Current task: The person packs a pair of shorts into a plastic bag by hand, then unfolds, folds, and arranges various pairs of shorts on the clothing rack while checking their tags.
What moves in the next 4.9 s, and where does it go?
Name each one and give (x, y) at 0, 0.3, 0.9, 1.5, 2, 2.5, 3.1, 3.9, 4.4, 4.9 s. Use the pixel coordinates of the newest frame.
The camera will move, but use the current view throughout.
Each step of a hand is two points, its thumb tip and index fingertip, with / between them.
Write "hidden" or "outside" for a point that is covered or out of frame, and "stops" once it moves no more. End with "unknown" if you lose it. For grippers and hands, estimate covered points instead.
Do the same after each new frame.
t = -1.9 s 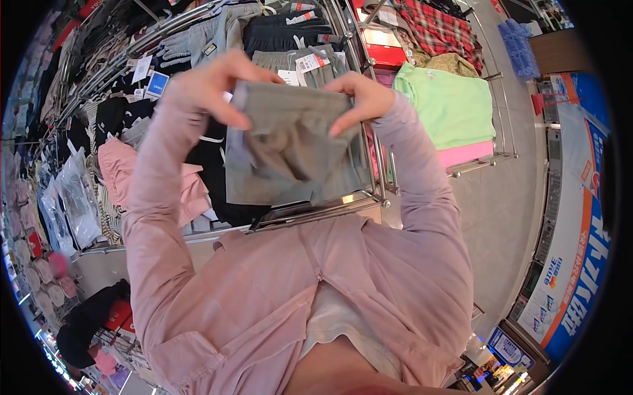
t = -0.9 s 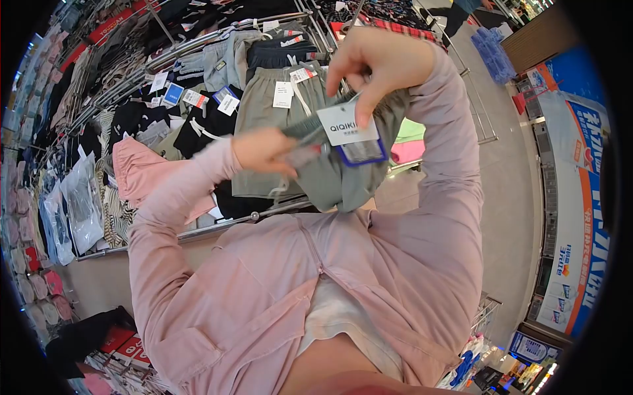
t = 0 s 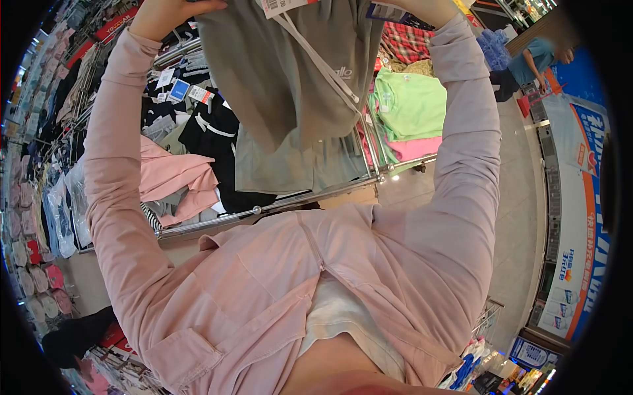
olive green drawstring shorts: (292, 69) (300, 71) (285, 81) (286, 78) (287, 51) (299, 124) (297, 125) (282, 121) stops
pink drawstring shorts: (173, 175) (173, 175) (173, 175) (173, 175) (173, 175) (173, 175) (173, 175) (173, 175) (115, 146) (166, 135)
left hand: (221, 8)/outside (233, 51)/(248, 31) (253, 41)/(241, 20) (250, 23)/(250, 3) (255, 22)/(249, 9) (258, 91)/(254, 74) (263, 83)/(259, 75) (143, 182)/(136, 200) (135, 150)/(129, 155) (166, 125)/(151, 117)
right hand: (373, 1)/outside (379, 25)/(367, 14) (353, 42)/(356, 37) (369, 36)/(367, 30) (371, 30)/(384, 20) (377, 82)/(378, 71) (320, 76)/(316, 67) (302, 130)/(304, 127) (210, 148)/(211, 133) (198, 110)/(213, 98)

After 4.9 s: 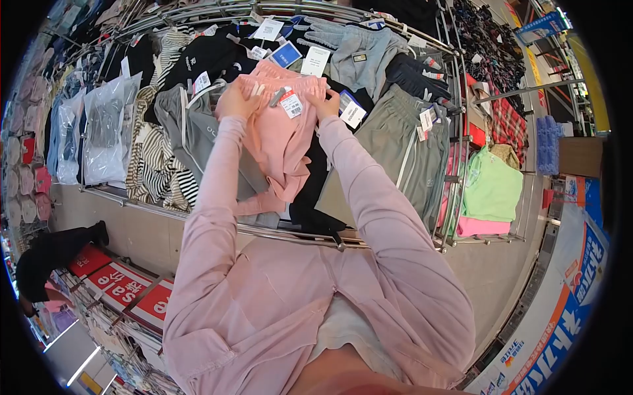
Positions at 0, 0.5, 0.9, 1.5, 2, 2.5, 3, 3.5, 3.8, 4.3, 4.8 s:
pink drawstring shorts: (280, 133) (282, 134) (297, 138) (487, 239) (418, 199) (406, 177) (398, 175) (396, 181) stops
gray drawstring shorts: (196, 138) (196, 138) (196, 138) (196, 138) (196, 138) (196, 138) (196, 138) (196, 138) (225, 146) (206, 173) (309, 176)
left hand: (259, 96)/(239, 76) (258, 95)/(255, 87) (253, 75)/(245, 75) (289, 87)/(290, 76) (397, 124)/(390, 118) (388, 114)/(381, 107) (397, 182)/(407, 161) (332, 175)/(321, 155) (202, 143)/(181, 152) (212, 206)/(212, 203) (294, 206)/(284, 145)
right hand: (306, 97)/(326, 89) (301, 96)/(318, 85) (316, 81)/(316, 77) (520, 190)/(531, 172) (451, 151)/(452, 145) (437, 140)/(443, 134) (415, 182)/(428, 166) (416, 170)/(436, 148) (367, 200)/(381, 176) (244, 167)/(243, 158) (312, 204)/(316, 182)

